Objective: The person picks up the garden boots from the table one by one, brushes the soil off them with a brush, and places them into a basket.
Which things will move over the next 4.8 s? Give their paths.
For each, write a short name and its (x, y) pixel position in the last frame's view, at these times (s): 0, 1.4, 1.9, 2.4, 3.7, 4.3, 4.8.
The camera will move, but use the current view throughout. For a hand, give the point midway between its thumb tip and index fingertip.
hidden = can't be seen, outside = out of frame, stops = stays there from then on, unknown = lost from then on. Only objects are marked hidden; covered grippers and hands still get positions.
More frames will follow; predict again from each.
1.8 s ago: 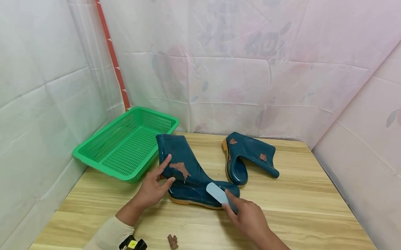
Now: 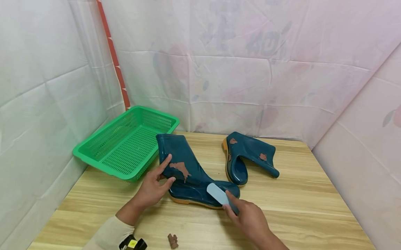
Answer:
light blue brush: (222, 198) (226, 197) (229, 193) (222, 200) (221, 194) (225, 197) (220, 204)

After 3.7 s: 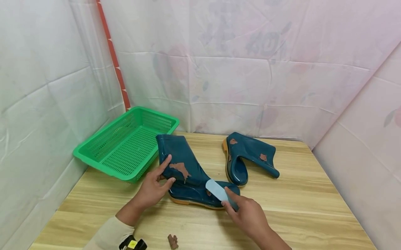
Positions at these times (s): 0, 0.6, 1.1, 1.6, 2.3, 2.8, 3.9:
light blue brush: (221, 194) (225, 197) (220, 205) (223, 197) (216, 195) (206, 183) (205, 180)
right hand: (227, 198) (230, 201) (225, 208) (228, 202) (221, 198) (213, 185) (212, 183)

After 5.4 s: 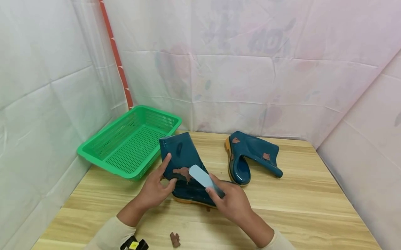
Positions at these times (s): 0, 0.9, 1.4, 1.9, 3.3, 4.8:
light blue brush: (206, 181) (207, 179) (200, 180) (201, 176) (203, 178) (197, 181)
right hand: (212, 183) (212, 183) (206, 183) (207, 179) (209, 181) (203, 184)

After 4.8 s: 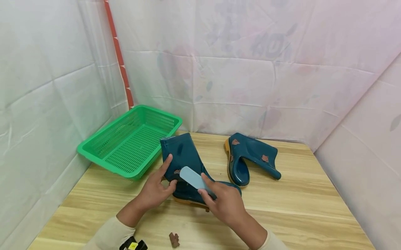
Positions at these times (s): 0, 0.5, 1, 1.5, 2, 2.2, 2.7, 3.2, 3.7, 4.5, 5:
light blue brush: (197, 181) (189, 182) (195, 181) (197, 181) (193, 181) (197, 181) (202, 179) (202, 181) (201, 179) (207, 180) (206, 187)
right hand: (203, 185) (196, 187) (201, 185) (204, 186) (201, 185) (203, 185) (208, 182) (208, 185) (208, 183) (212, 184) (212, 191)

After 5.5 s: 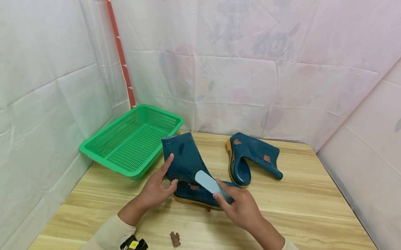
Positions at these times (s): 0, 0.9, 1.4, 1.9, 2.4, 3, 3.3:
teal rubber boot: (192, 176) (193, 175) (194, 173) (186, 158) (183, 154) (176, 140) (170, 128)
light blue brush: (212, 186) (220, 192) (241, 192) (248, 192) (241, 195) (228, 200) (229, 200)
left hand: (177, 170) (179, 168) (180, 160) (168, 145) (171, 142) (167, 128) (159, 112)
right hand: (218, 190) (227, 196) (247, 195) (254, 195) (247, 199) (235, 205) (236, 205)

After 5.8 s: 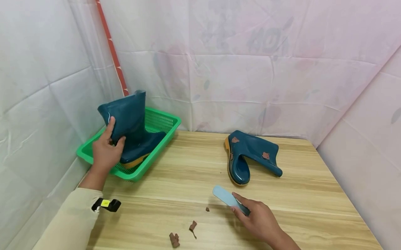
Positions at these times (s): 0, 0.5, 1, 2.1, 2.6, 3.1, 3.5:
teal rubber boot: (132, 133) (146, 140) (155, 145) (155, 149) stops
light blue brush: (230, 199) (230, 199) (233, 200) (239, 200) (243, 202) stops
left hand: (119, 128) (138, 150) (152, 164) (194, 190) (227, 176) (244, 177) (244, 174)
right hand: (236, 204) (236, 204) (239, 204) (245, 204) (249, 207) stops

